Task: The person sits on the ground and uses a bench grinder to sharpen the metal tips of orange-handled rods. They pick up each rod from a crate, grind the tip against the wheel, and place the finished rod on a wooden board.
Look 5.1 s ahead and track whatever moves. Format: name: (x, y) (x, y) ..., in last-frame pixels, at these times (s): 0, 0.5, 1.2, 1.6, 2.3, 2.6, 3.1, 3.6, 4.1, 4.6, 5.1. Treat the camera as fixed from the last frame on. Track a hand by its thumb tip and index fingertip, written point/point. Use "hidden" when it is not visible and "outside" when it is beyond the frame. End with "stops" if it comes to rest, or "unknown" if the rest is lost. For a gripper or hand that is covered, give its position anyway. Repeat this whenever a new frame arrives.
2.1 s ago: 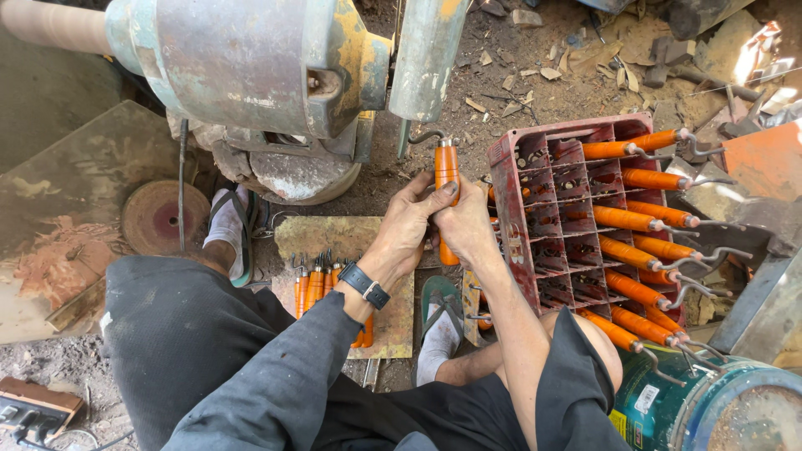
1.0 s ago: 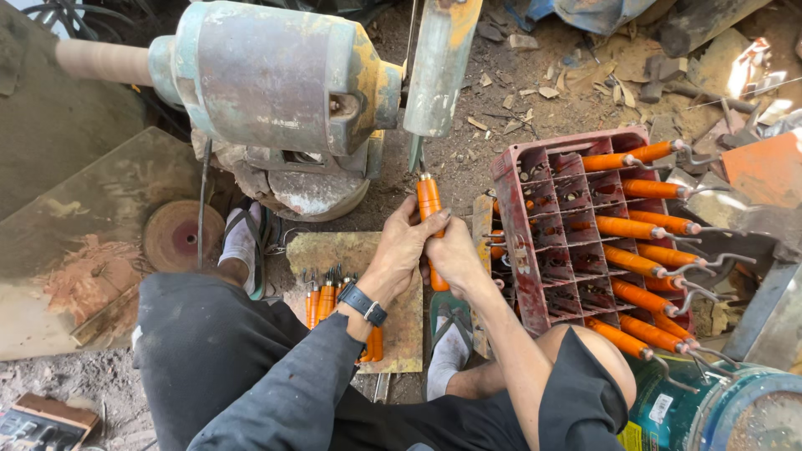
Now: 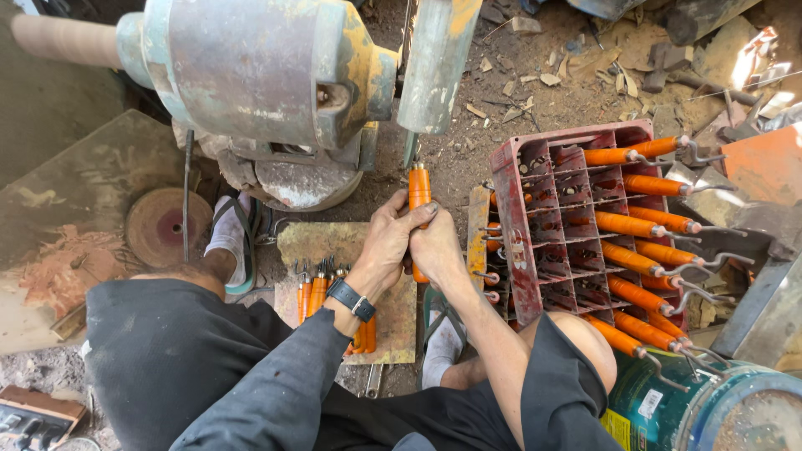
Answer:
orange-handled rod with bent metal tip: (420, 219) (417, 216) (415, 217) (428, 237) (451, 223) (446, 215) (444, 208) (442, 209) (440, 209) (440, 206) (443, 231)
left hand: (432, 208)/(431, 197) (429, 205)/(428, 190) (428, 205)/(427, 192) (435, 217)/(427, 205) (453, 217)/(456, 203) (450, 209)/(458, 196) (448, 205)/(458, 198) (444, 203)/(454, 202) (441, 205)/(453, 201) (442, 201)/(453, 197) (446, 223)/(455, 221)
right hand: (407, 223)/(404, 218) (407, 215)/(402, 210) (405, 218)/(400, 209) (412, 243)/(411, 240) (442, 231)/(459, 212) (437, 218)/(446, 212) (437, 212)/(441, 208) (434, 212)/(440, 205) (430, 215)/(439, 209) (430, 210)/(438, 203) (439, 238)/(441, 225)

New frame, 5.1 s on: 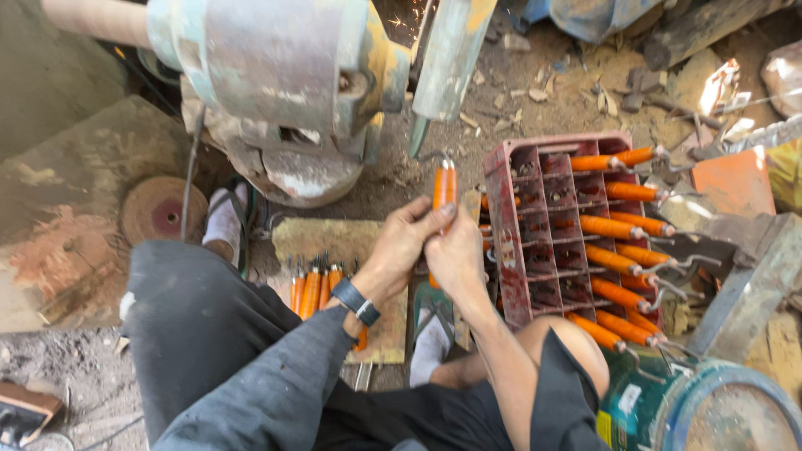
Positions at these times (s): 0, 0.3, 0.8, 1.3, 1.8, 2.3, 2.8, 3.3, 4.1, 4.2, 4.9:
orange-handled rod with bent metal tip: (442, 218) (441, 230) (406, 229) (379, 216) (368, 205) (369, 201) (374, 196) (378, 196) (367, 198) (367, 198) (388, 218)
left hand: (448, 209)/(454, 209) (457, 212)/(446, 193) (426, 195)/(421, 195) (398, 186)/(397, 175) (388, 187)/(386, 175) (386, 188)/(385, 173) (391, 185)/(391, 174) (393, 187)/(394, 180) (387, 194)/(384, 184) (388, 195)/(383, 183) (407, 203)/(391, 192)
right hand: (438, 225)/(440, 214) (431, 237)/(438, 218) (380, 250)/(381, 245) (352, 240)/(355, 237) (341, 220)/(342, 217) (344, 215)/(348, 209) (348, 213)/(370, 198) (360, 216)/(381, 206) (341, 216)/(343, 211) (342, 216)/(342, 213) (367, 252)/(377, 256)

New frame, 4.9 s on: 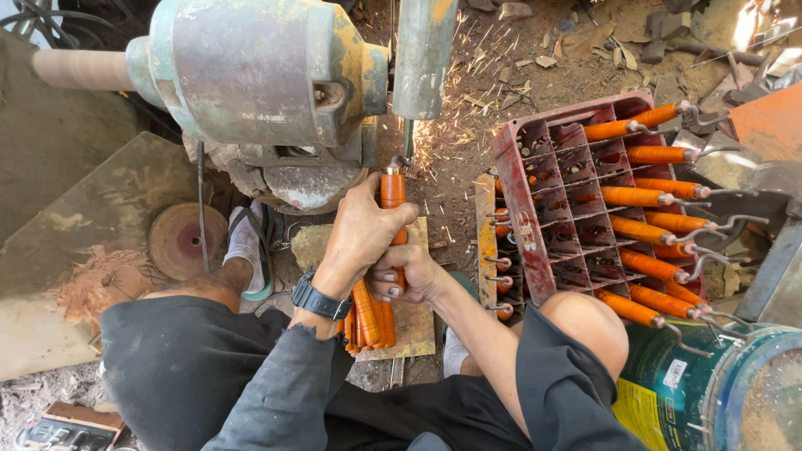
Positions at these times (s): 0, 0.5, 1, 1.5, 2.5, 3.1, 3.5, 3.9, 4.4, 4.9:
orange-handled rod with bent metal tip: (393, 225) (409, 248) (360, 264) (329, 324) hidden hidden hidden hidden hidden hidden
orange-handled rod with bent metal tip: (628, 308) (628, 308) (628, 308) (628, 308) (663, 269) (464, 211) (465, 208) (463, 202) (461, 203) (460, 211)
left hand: (410, 209)/(393, 199) (436, 237)/(407, 230) (380, 251)/(367, 235) (354, 289)/(337, 285) (517, 285)/(519, 245) (470, 260)/(449, 211) (448, 203)/(454, 210) (454, 186)/(461, 184) (451, 190)/(457, 186) (450, 199)/(457, 196)
right hand: (378, 263)/(388, 265) (400, 296)/(398, 292) (401, 303)/(414, 283) (422, 288)/(434, 267) (716, 293)/(706, 246) (448, 199)/(459, 203) (442, 196)/(458, 168) (440, 196)/(437, 186) (439, 199)/(436, 191) (436, 206)/(434, 199)

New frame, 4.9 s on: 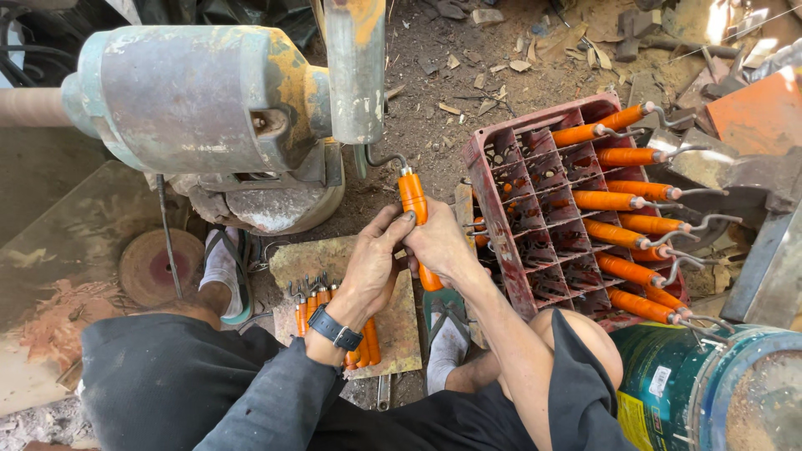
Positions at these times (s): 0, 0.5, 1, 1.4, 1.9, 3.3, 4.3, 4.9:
orange-handled rod with bent metal tip: (419, 228) (417, 228) (418, 226) (417, 223) (418, 237) (420, 228) (420, 226) (409, 258)
right hand: (397, 224)/(396, 217) (398, 227)/(395, 216) (394, 220)/(395, 214) (397, 218)/(397, 213) (395, 233)/(397, 227) (400, 223)/(400, 218) (400, 220)/(398, 216) (398, 260)/(392, 241)

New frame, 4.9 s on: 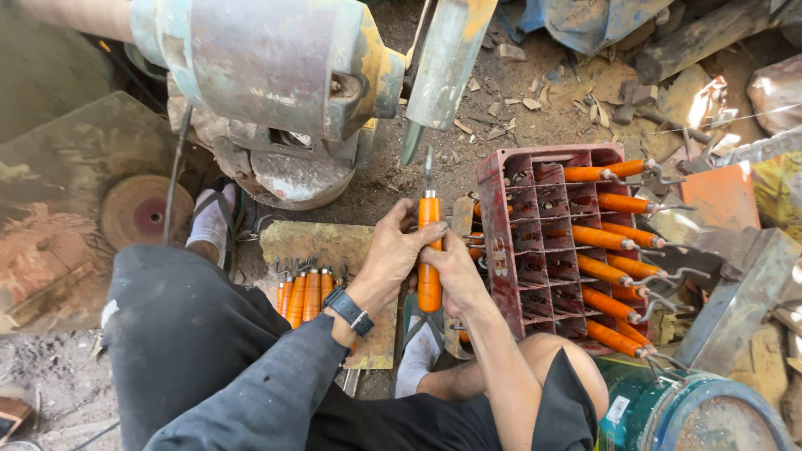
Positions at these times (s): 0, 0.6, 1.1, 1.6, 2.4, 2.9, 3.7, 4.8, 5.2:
orange-handled rod with bent metal tip: (430, 249) (419, 242) (416, 231) (413, 226) (413, 230) (412, 230) (436, 248) (438, 229) (434, 224)
left hand: (443, 224)/(433, 209) (430, 219)/(427, 209) (427, 209)/(427, 200) (425, 202)/(425, 194) (424, 205)/(424, 196) (425, 206)/(422, 197) (453, 230)/(453, 214) (448, 209)/(452, 201) (444, 206)/(448, 196)
right hand: (419, 249)/(415, 230) (406, 239)/(398, 238) (401, 222)/(397, 221) (400, 215)/(397, 209) (399, 219)/(394, 214) (401, 222)/(395, 222) (416, 255)/(436, 227) (426, 228)/(430, 213) (424, 224)/(425, 208)

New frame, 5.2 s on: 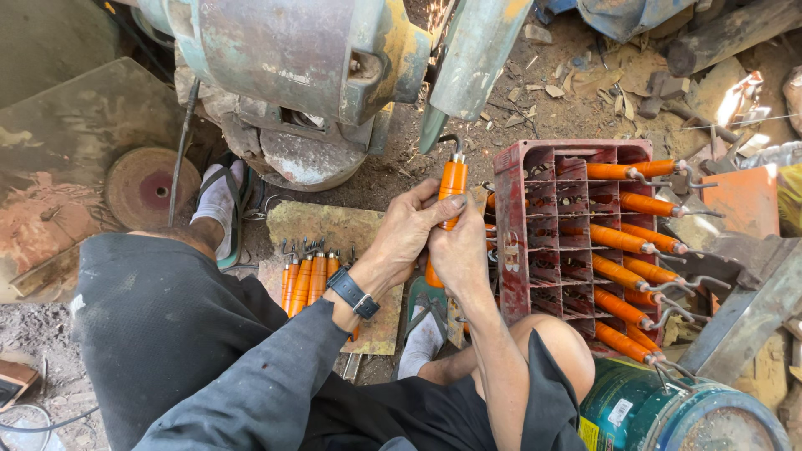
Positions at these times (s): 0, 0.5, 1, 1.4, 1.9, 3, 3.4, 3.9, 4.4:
orange-handled rod with bent metal tip: (446, 219) (444, 219) (443, 217) (443, 220) (426, 247) (370, 223) (365, 217) (363, 210) (368, 205)
left hand: (459, 201)/(463, 190) (455, 202)/(461, 193) (454, 199)/(461, 186) (452, 203)/(458, 193) (453, 218)/(444, 204) (394, 190)/(388, 171) (390, 191)/(390, 177) (388, 188)/(386, 170) (391, 188)/(385, 164)
right hand: (435, 218)/(438, 201) (434, 215)/(438, 203) (431, 210)/(435, 197) (431, 214)/(438, 200) (413, 260)/(442, 223) (342, 236)/(345, 232) (336, 227)/(337, 219) (337, 219)/(340, 210) (347, 219)/(366, 197)

